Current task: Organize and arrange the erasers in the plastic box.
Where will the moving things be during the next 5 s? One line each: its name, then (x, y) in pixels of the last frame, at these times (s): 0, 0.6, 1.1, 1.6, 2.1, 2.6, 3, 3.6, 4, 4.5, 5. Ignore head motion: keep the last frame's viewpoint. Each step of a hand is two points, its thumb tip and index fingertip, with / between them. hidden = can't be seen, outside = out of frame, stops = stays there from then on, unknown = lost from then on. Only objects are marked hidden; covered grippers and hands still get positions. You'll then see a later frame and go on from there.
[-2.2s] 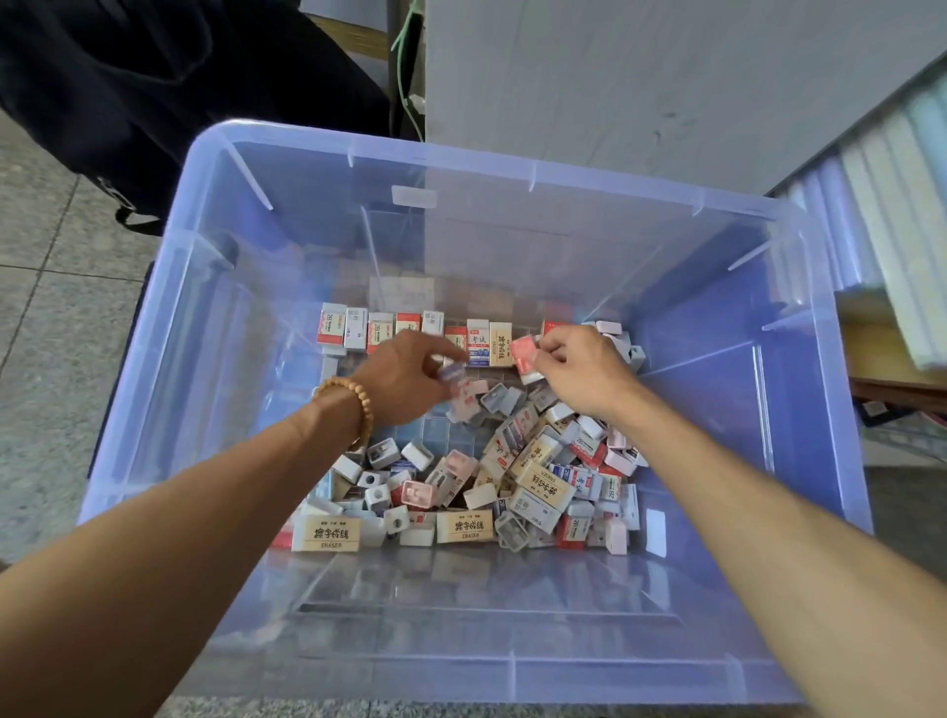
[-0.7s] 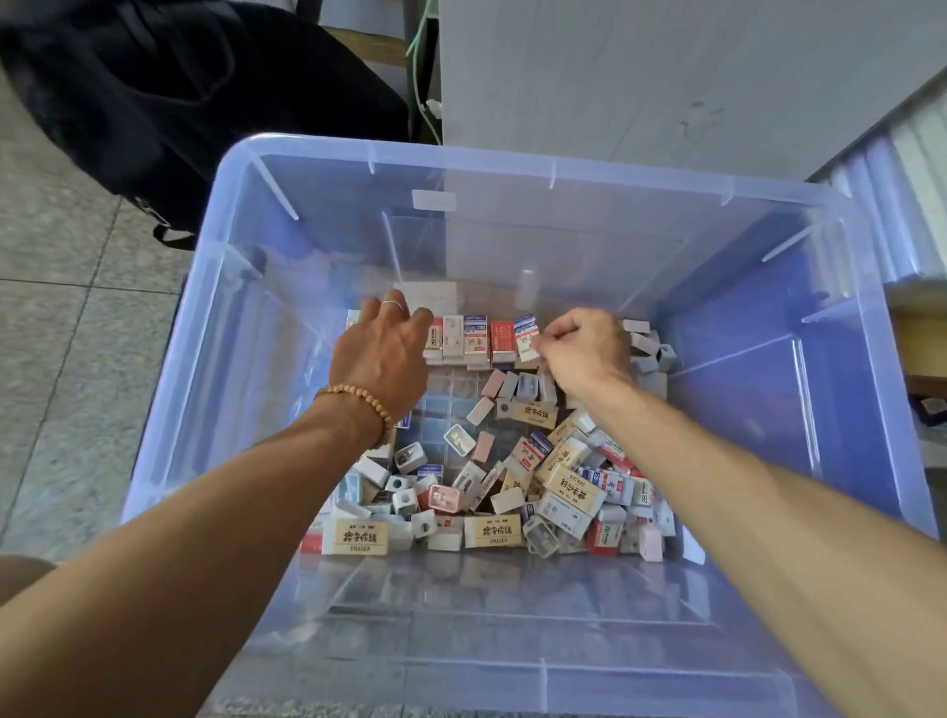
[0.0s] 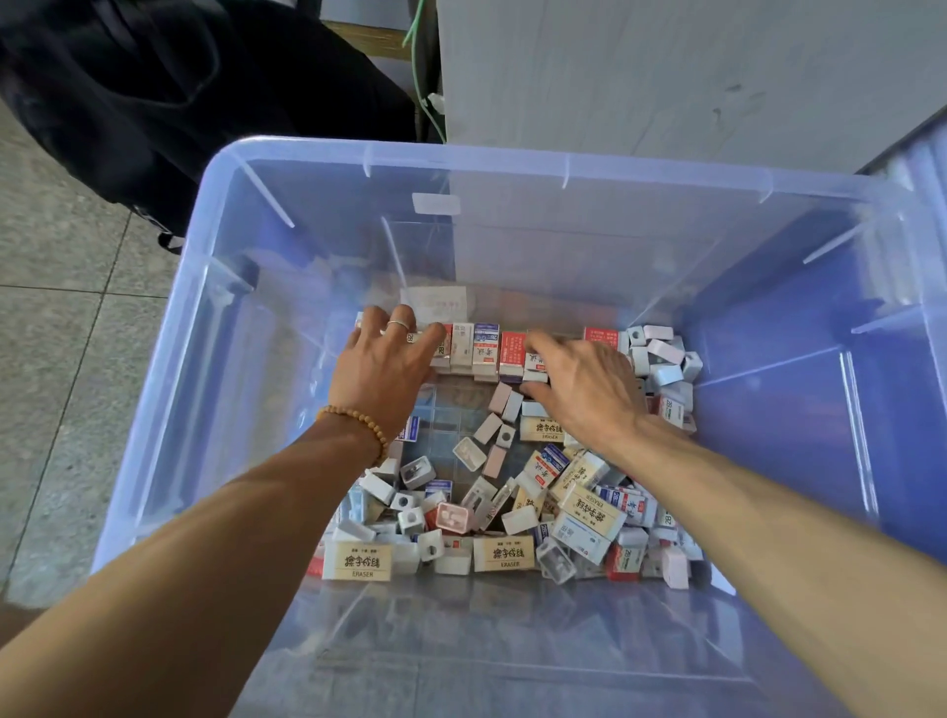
tan-sleeved eraser: (503, 554) (503, 554) (503, 554) (507, 557) (504, 563) (508, 478) (433, 407) (394, 380) (406, 370) (419, 363) (425, 360)
tan-sleeved eraser: (592, 512) (592, 512) (592, 512) (577, 524) (561, 521) (566, 458) (548, 371) (519, 316) (541, 328) (556, 337) (544, 349)
white eraser: (580, 539) (580, 539) (580, 539) (582, 546) (559, 499) (535, 450) (515, 408) (494, 357) (516, 358) stops
red-sleeved eraser: hidden hidden hidden hidden hidden hidden (497, 436) (480, 354) (491, 346) stops
left hand: (416, 395)/(420, 350) (458, 375)/(441, 319) (489, 556)/(506, 494) (495, 560)/(515, 514) (489, 570)/(516, 520) (494, 492)/(513, 486) (432, 436)/(449, 421) (410, 407)/(409, 396) (429, 387)/(425, 383) (437, 378)/(437, 375) (447, 376)/(447, 377)
right hand: (518, 386)/(529, 344) (532, 386)/(552, 348) (557, 440)/(556, 430) (594, 530)/(591, 519) (580, 544)/(542, 482) (566, 493)/(562, 488) (509, 420)/(507, 392) (495, 327)/(507, 320) (519, 348)/(523, 345) (550, 338)/(551, 326) (534, 343)/(548, 327)

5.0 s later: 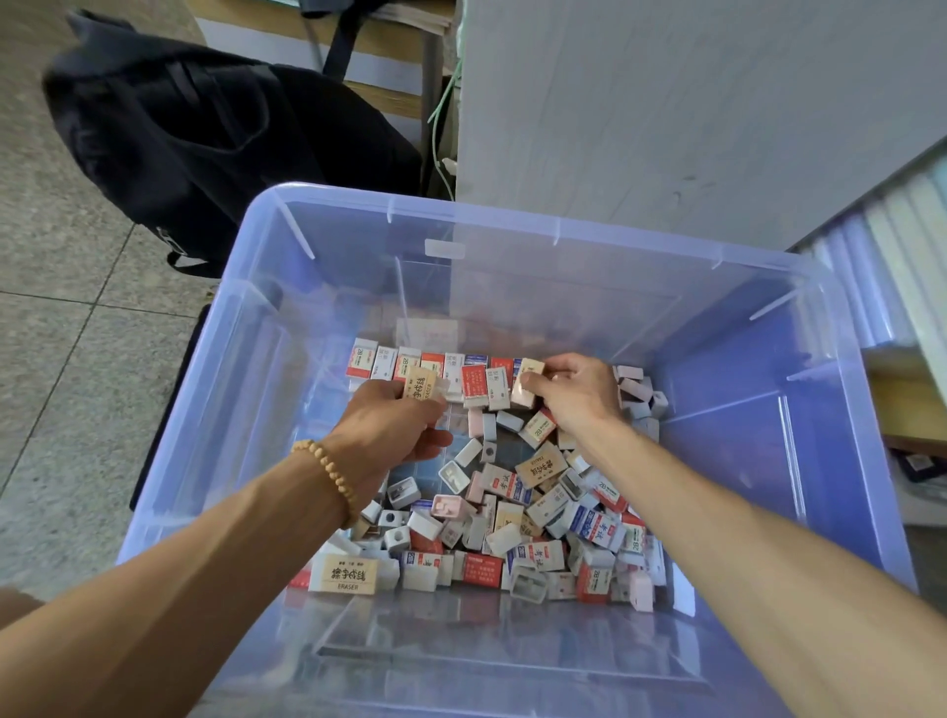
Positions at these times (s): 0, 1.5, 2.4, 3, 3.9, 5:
tan-sleeved eraser: (420, 385) (431, 371) hidden hidden (435, 369) (435, 369)
tan-sleeved eraser: (527, 382) (546, 388) (525, 376) (506, 371) stops
tan-sleeved eraser: (540, 466) (540, 466) (540, 466) (540, 466) (557, 472) (514, 390)
blue, white and red eraser: (505, 483) (505, 483) (505, 483) (505, 483) (505, 481) (409, 403)
left hand: (439, 401)/(439, 402) (438, 351)/(405, 341) (440, 396)/(437, 370) (477, 399)/(480, 359) (497, 478)/(519, 452) (414, 434)/(397, 429)
right hand: (518, 375)/(531, 362) (548, 379)/(555, 369) (530, 363)/(540, 354) (533, 351)/(525, 352) (554, 491)/(538, 477) (497, 416)/(500, 414)

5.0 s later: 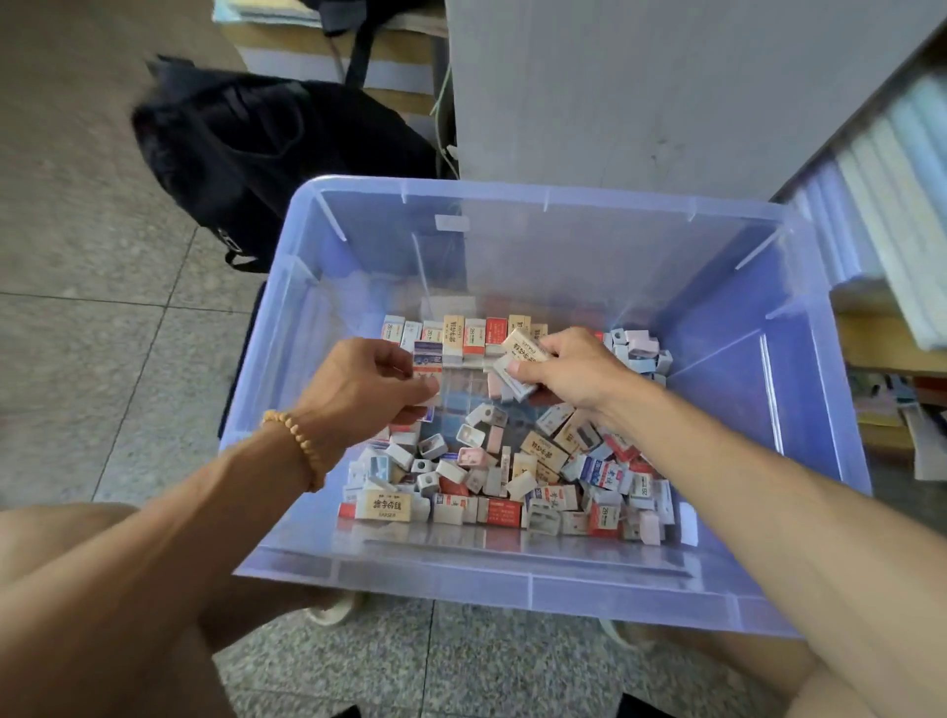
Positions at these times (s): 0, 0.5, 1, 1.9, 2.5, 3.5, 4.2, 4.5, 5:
tan-sleeved eraser: (524, 349) (421, 306) (400, 305) (404, 329) stops
blue, white and red eraser: (428, 355) (210, 272) (214, 244) (242, 236) (348, 268) (429, 337) stops
left hand: (433, 383)/(419, 380) (236, 298)/(236, 297) (237, 261)/(237, 261) (262, 250)/(259, 252) (361, 290)/(352, 296) (434, 392)/(427, 387) (512, 438)/(497, 429) (528, 480)/(535, 443) (525, 499)/(553, 427)
right hand: (508, 371)/(511, 371) (403, 320)/(412, 313) (393, 325)/(394, 333) (395, 292)/(389, 312) (324, 327)/(348, 234) (424, 358)/(435, 317) (548, 395)/(553, 378) (591, 464)/(578, 423) (606, 499)/(578, 454)

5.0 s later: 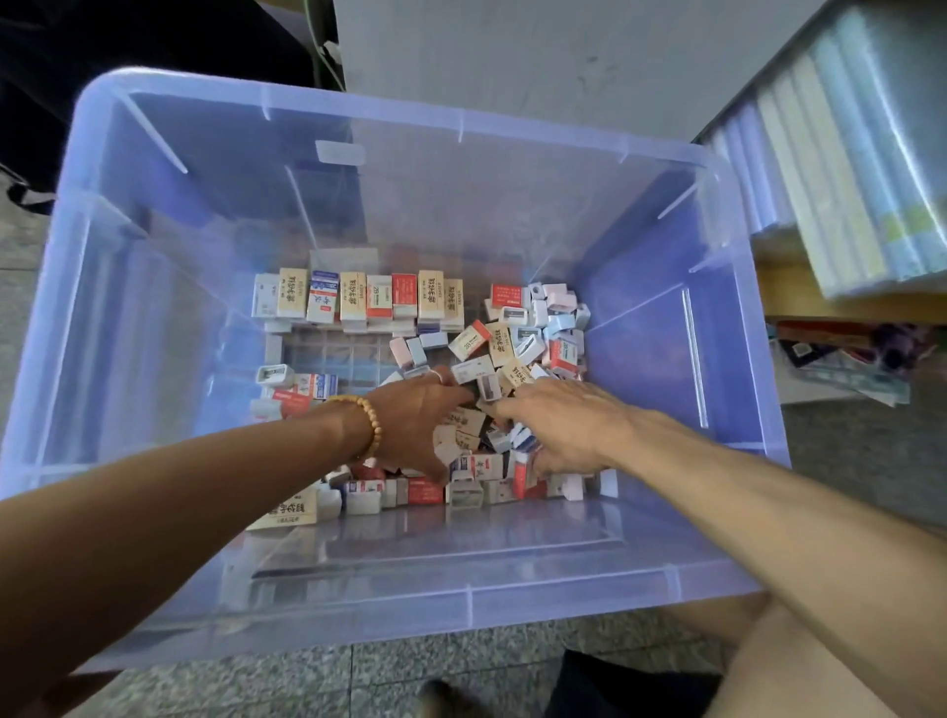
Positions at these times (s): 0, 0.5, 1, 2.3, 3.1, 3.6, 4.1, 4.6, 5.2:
cream eraser with red edge: hidden hidden hidden (459, 332) (379, 331) (286, 291) (255, 285) (244, 281) (244, 281)
blue, white and red eraser: hidden hidden hidden hidden hidden (307, 387) (312, 377) (348, 355) (291, 293)
left hand: (449, 475)/(473, 394) (467, 476)/(485, 439) (456, 483)/(462, 448) (385, 413)/(375, 391) (383, 376)/(365, 352) (342, 404)/(308, 389) (347, 390)/(311, 378) (347, 399)/(313, 374) (330, 385)/(302, 365)
right hand: (532, 465)/(501, 422) (523, 474)/(502, 430) (533, 485)/(496, 458) (463, 334)/(468, 328) (386, 332)/(392, 338) (312, 304)/(314, 316) (271, 278)/(298, 318) (346, 351)/(336, 343) (306, 272)/(305, 291)

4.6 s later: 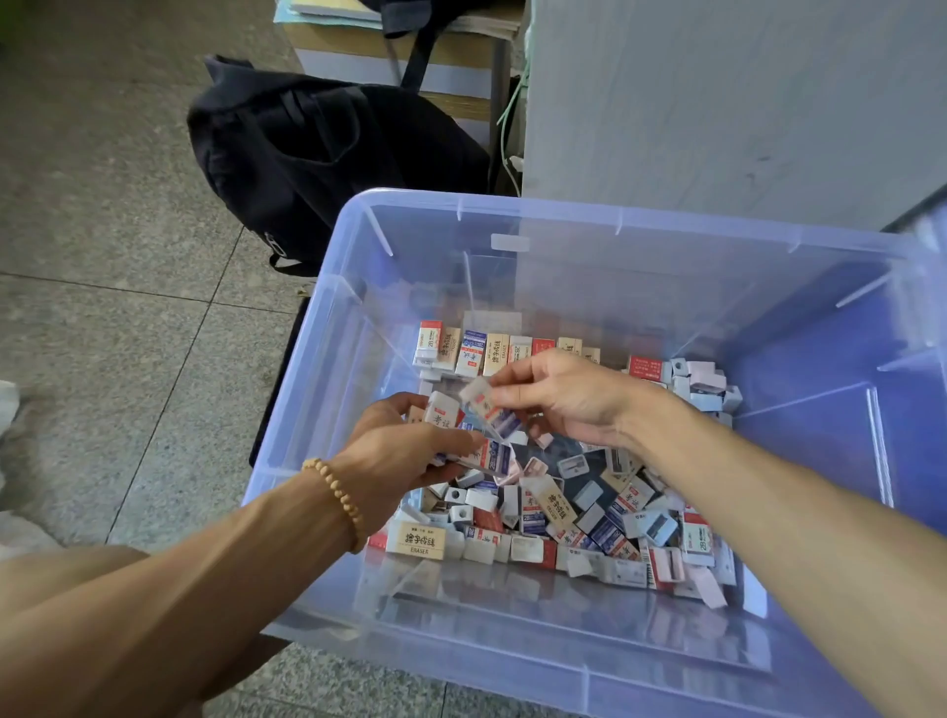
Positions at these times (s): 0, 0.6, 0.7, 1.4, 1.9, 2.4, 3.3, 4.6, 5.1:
blue, white and red eraser: (490, 407) (448, 347) stops
blue, white and red eraser: (441, 412) (438, 406) (447, 408) (505, 359) (492, 343) (494, 352) stops
blue, white and red eraser: hidden (482, 447) (482, 452) (498, 458) (504, 450) (495, 429) (516, 354) stops
tan-sleeved eraser: hidden hidden hidden (434, 417) (434, 414) (428, 398) (505, 386) (540, 355) (540, 357)
left hand: (486, 448)/(459, 420) (473, 433)/(450, 411) (482, 439)/(459, 411) (486, 447)/(464, 419) (484, 434)/(463, 409) (463, 412)/(455, 397) (502, 358)/(487, 358) (509, 371)/(510, 335) (551, 509)/(558, 467)
right hand: (489, 404)/(481, 396) (462, 330)/(459, 346) (462, 330)/(468, 361) (512, 349)/(505, 343) (507, 334)/(510, 330) (510, 348)/(509, 352) (581, 342)/(570, 351) (539, 377)/(564, 341) (615, 533)/(607, 522)

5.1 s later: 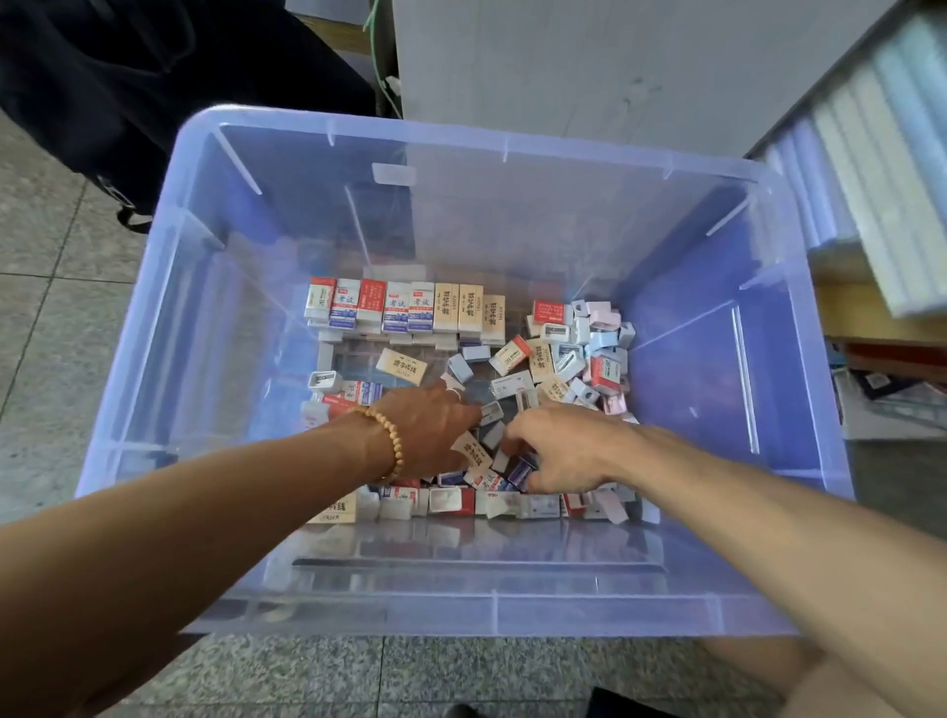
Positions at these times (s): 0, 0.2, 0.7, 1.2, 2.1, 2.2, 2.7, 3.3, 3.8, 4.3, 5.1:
tan-sleeved eraser: (472, 452) (472, 452) (445, 464) (451, 452) (378, 392) (379, 392) (379, 391) (380, 390) (381, 393) (383, 394) (380, 377)
white eraser: hidden hidden hidden (509, 450) (350, 292) (346, 288) (353, 290) (341, 290) stops
left hand: (467, 458)/(472, 417) (474, 458)/(483, 429) (435, 456)/(449, 443) (438, 449)/(439, 436) (352, 395)/(351, 387) (352, 393)/(353, 387) (357, 388)/(356, 384) (357, 390)/(356, 383) (358, 390)/(356, 388) (369, 386)/(361, 386) (360, 371)/(354, 376)
right hand: (529, 471)/(521, 462) (549, 460)/(516, 435) (543, 501)/(517, 456) (506, 459)/(494, 442) (346, 291)/(342, 291) (337, 284)/(338, 295) (350, 288)/(351, 293) (340, 292)/(335, 288) (338, 280)/(369, 315) (349, 295)/(369, 312) (338, 297)/(371, 326)

